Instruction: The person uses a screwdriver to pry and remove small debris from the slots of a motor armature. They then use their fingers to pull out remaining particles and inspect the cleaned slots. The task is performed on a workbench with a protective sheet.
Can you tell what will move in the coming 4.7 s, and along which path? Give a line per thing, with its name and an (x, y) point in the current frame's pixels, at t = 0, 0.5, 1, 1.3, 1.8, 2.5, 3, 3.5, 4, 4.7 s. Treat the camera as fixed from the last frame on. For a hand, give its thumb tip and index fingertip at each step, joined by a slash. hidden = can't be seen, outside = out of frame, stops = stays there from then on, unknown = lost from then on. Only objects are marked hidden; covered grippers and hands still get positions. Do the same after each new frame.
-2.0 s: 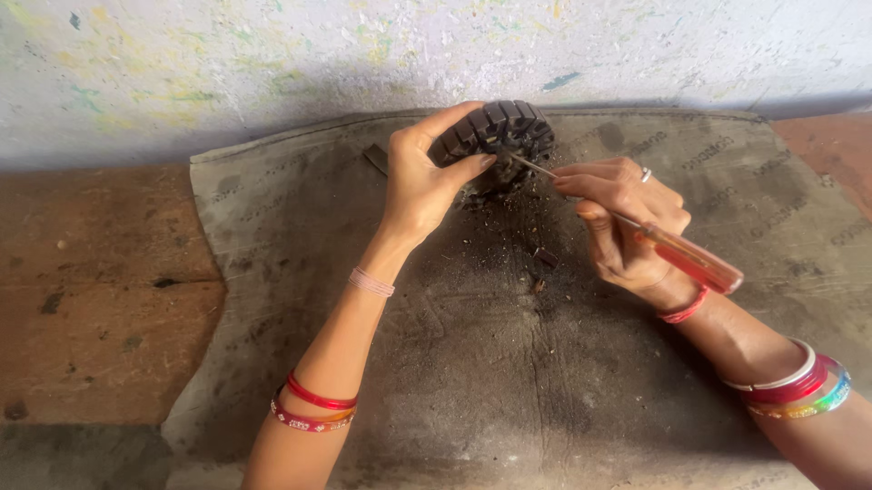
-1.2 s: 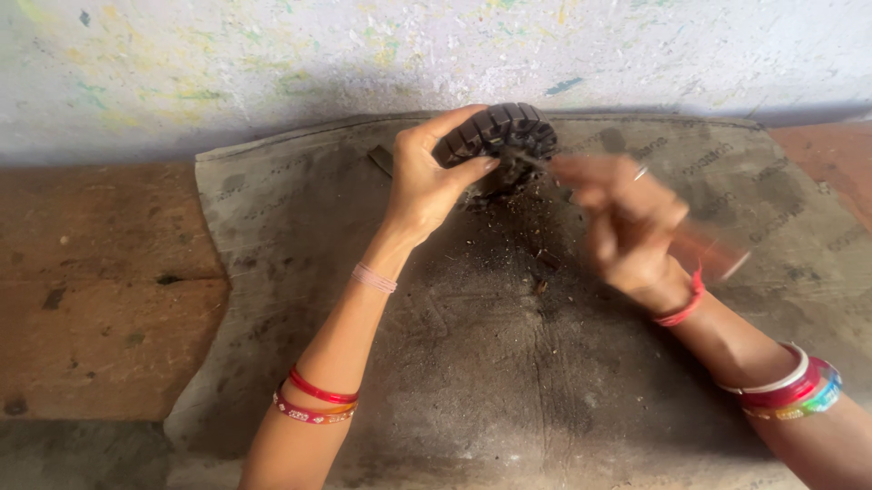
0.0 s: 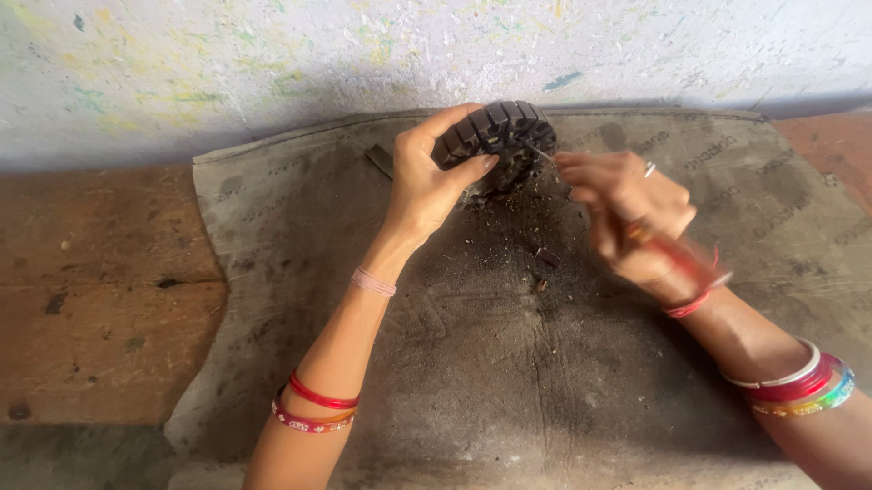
red-handled screwdriver: (621, 220) (649, 201) (671, 179) (674, 179) (661, 183) (663, 174) (706, 150) (579, 170) (580, 185) (606, 196)
right hand: (587, 167)/(570, 174) (603, 169)/(594, 168) (618, 158)/(602, 152) (616, 157)/(602, 149) (613, 157)/(597, 155) (614, 155)/(596, 151) (649, 152)/(618, 151) (581, 155)/(574, 144) (539, 147)/(557, 132) (562, 148)/(570, 145)

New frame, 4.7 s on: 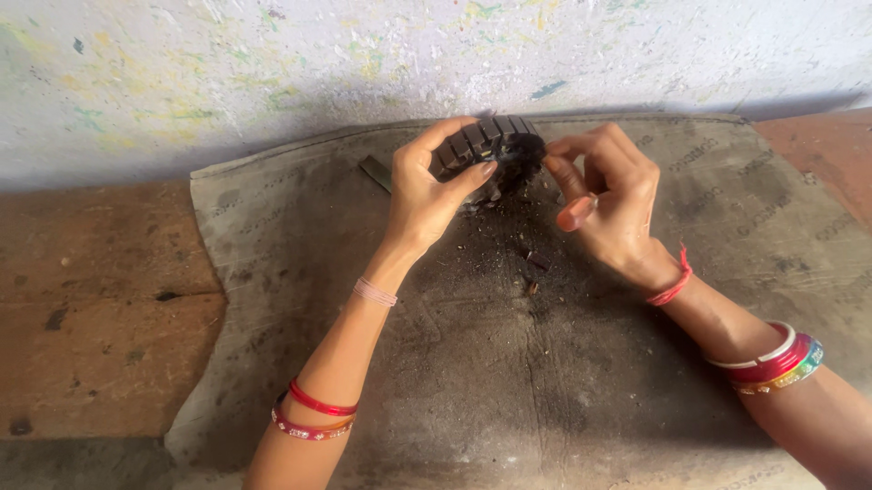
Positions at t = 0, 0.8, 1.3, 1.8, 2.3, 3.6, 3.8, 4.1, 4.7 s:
red-handled screwdriver: (594, 200) (585, 205) (584, 204) (640, 190) (581, 188) (518, 254) (519, 254) (521, 254) (523, 242)
left hand: (494, 167)/(479, 124) (512, 183)/(504, 140) (514, 181)/(510, 143) (490, 158)/(482, 124) (486, 156)/(476, 122) stops
right hand: (550, 154)/(558, 151) (547, 170)/(547, 157) (552, 169)/(556, 162) (648, 160)/(607, 154) (551, 197)/(570, 177) (495, 277)/(527, 263) (495, 273)/(528, 260) (497, 274)/(532, 260) (499, 264)/(531, 253)

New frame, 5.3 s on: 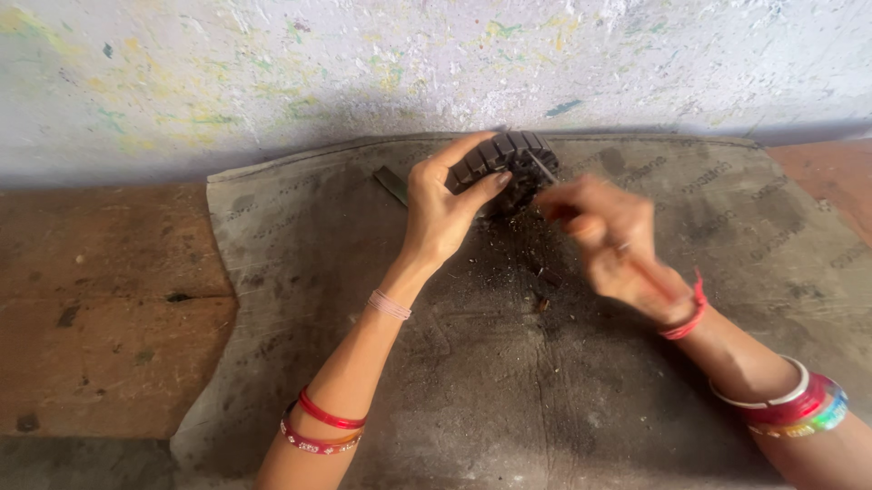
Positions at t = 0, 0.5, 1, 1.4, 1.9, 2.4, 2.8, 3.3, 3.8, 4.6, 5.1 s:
red-handled screwdriver: (605, 229) (650, 200) (531, 252) (535, 251) (542, 249) (548, 228) (556, 214) (554, 201) (581, 182) (631, 233) (631, 233)
left hand: (506, 180)/(496, 139) (514, 186)/(504, 139) (497, 174)/(488, 139) (501, 175)/(492, 138) (499, 174)/(490, 137) (492, 169)/(483, 134) (491, 169)/(482, 136) (504, 174)/(494, 135) (510, 186)/(502, 143) stops
right hand: (579, 224)/(540, 199) (632, 179)/(576, 181) (513, 254)/(514, 230) (525, 242)/(518, 226) (526, 234)/(520, 222) (541, 202)/(545, 185) (541, 194)/(539, 183) (541, 180)/(546, 173) (585, 158)/(580, 167) (542, 166)/(547, 137) (522, 132)/(536, 136)

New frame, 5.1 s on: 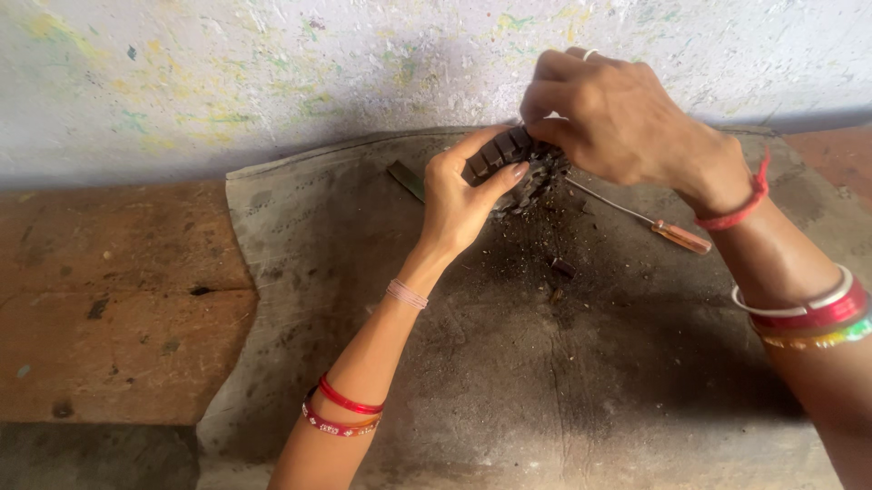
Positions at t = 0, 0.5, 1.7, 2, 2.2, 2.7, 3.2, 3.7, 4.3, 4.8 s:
left hand: (523, 170)/(516, 127) (518, 171)/(515, 132) (491, 163)/(485, 135) (489, 158)/(481, 130) (497, 162)/(489, 131) (510, 170)/(509, 134) (499, 163)/(495, 130) (512, 174)/(511, 141) (495, 161)/(490, 131) (502, 164)/(501, 138)
right hand: (533, 121)/(547, 125) (548, 77)/(548, 85) (538, 90)/(539, 98) (575, 53)/(569, 71) (562, 75)/(556, 89) (563, 66)/(553, 77) (572, 91)/(564, 104) (563, 93)/(541, 118) (574, 120)/(566, 139) (570, 129)/(581, 160)

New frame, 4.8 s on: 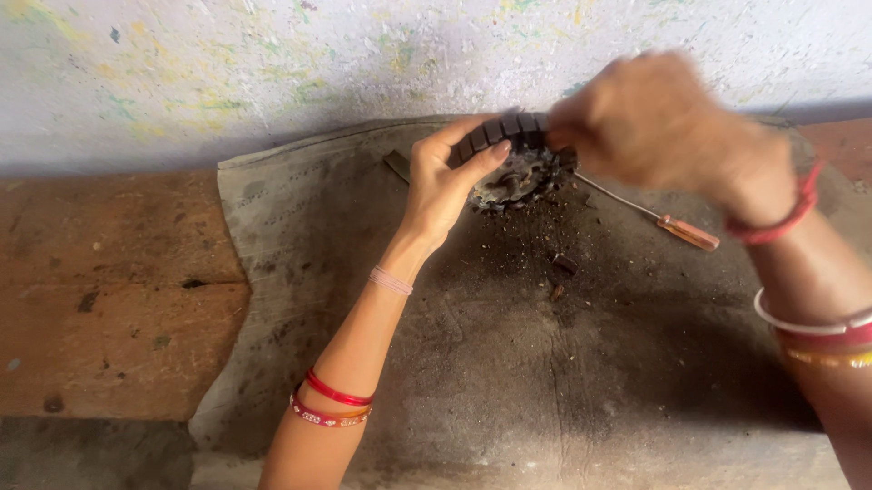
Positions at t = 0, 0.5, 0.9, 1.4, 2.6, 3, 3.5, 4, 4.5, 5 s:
left hand: (503, 155)/(503, 128) (496, 144)/(492, 121) (495, 147)/(490, 120) (490, 144)/(488, 120) (495, 145)/(495, 124) (502, 147)/(499, 121) (501, 142)/(499, 119) (492, 139)/(490, 118) (497, 145)/(493, 120) (501, 147)/(495, 125)
right hand: (574, 119)/(585, 152) (563, 135)/(571, 153) (558, 143)/(555, 152) (567, 170)/(565, 176) (558, 187)/(561, 197) (564, 144)/(556, 168) (576, 151)/(576, 161) (596, 126)/(590, 135) (644, 53)/(638, 58) (657, 93)/(650, 105)

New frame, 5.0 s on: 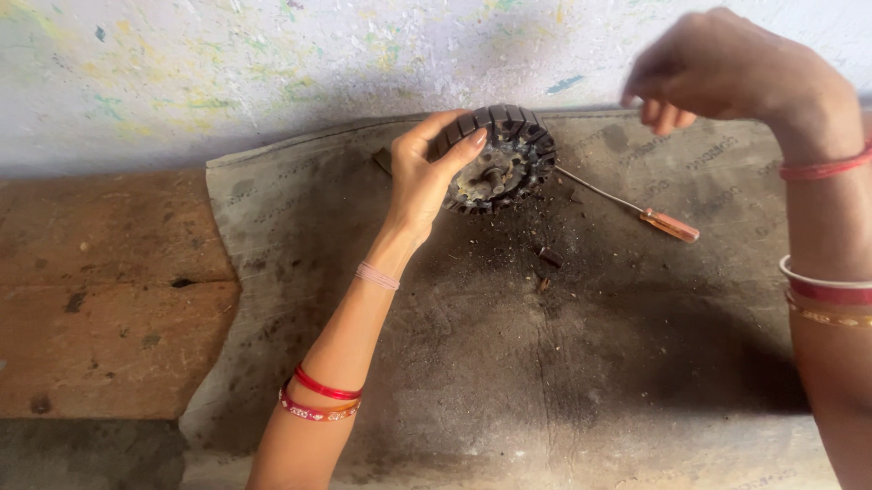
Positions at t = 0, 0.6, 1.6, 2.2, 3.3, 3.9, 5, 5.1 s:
left hand: (484, 140)/(478, 119) (476, 135)/(474, 117) (494, 158)/(484, 114) (494, 153)/(482, 112) (486, 149)/(475, 113) (498, 165)/(492, 127) stops
right hand: (636, 86)/(630, 98) (644, 104)/(578, 56) (550, 114)/(552, 116) (510, 135)/(512, 121) (526, 107)/(540, 99) (532, 100)/(543, 102) (552, 52)/(549, 76) (550, 54)/(544, 79)

